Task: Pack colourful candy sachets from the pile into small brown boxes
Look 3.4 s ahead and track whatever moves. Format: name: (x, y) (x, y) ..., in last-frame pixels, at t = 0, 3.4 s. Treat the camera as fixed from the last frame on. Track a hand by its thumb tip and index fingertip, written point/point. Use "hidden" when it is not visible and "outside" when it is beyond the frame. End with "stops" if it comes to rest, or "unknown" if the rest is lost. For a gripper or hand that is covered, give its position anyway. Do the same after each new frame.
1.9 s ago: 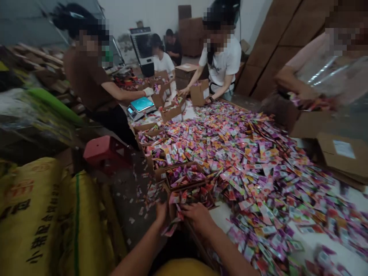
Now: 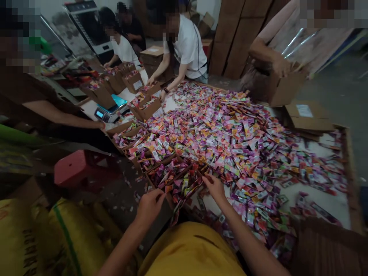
small brown cardboard box of candy sachets: (179, 184) (173, 179)
left hand: (164, 194)/(165, 198) (197, 187)/(198, 184)
right hand: (204, 176)/(204, 175) (213, 168)/(213, 168)

